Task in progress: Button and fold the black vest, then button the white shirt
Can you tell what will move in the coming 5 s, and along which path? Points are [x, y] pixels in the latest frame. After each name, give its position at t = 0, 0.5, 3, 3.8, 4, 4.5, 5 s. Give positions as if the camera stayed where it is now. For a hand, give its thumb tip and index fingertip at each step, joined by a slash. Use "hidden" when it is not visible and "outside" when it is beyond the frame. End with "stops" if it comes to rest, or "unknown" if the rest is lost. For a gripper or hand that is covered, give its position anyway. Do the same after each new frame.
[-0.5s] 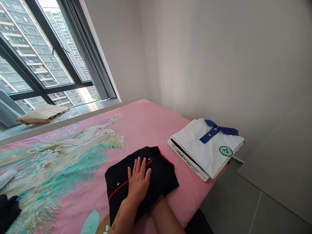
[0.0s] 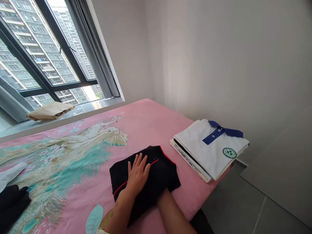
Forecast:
black vest with red trim: [146, 179] [143, 183] [125, 225] [128, 223] [123, 228] [125, 226] [120, 229]
left hand: [148, 165]/[146, 156] [142, 168]/[135, 159] outside [87, 214]/[88, 211] [96, 220]/[95, 203] [110, 210]/[101, 196] outside/[107, 233]

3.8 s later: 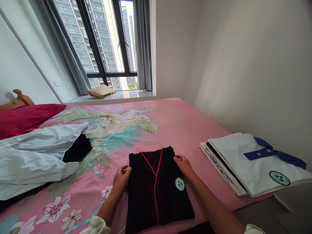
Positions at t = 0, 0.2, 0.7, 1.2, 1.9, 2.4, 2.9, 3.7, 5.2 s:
black vest with red trim: [157, 187] [157, 187] [156, 188] [156, 186] [157, 194] [157, 197] [157, 191] [156, 190] [156, 195]
left hand: [132, 167]/[130, 166] [139, 173]/[137, 162] [147, 171]/[140, 160] [147, 204]/[146, 184] [133, 222]/[127, 230] [134, 227]/outside [133, 187]/[133, 196] unknown
right hand: [175, 156]/[175, 155] [170, 161]/[171, 152] [159, 166]/[162, 155] [164, 194]/[163, 175] [192, 211]/[192, 213] [188, 209]/[193, 218] [182, 181]/[182, 190] [160, 185]/[162, 170] [188, 210]/[195, 217]

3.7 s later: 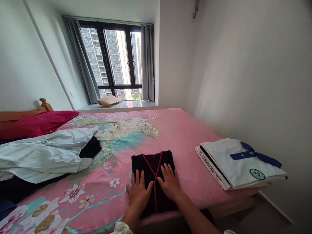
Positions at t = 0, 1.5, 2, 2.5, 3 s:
black vest with red trim: [155, 182] [155, 185] [155, 185] [156, 188] [156, 189]
right hand: [158, 177]/[161, 166] [180, 196]/[186, 203] [180, 196]/[186, 205] [182, 199]/[187, 207] [158, 182]/[161, 170]

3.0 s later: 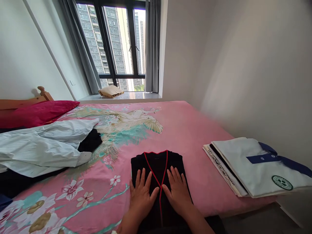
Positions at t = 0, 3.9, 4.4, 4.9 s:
black vest with red trim: [160, 189] [261, 155] [264, 156] [258, 155]
left hand: [156, 184]/[152, 169] [226, 132]/[223, 129] [265, 148]/[260, 135] [261, 153]/[251, 139]
right hand: [163, 181]/[166, 168] [291, 164]/[285, 163] outside outside

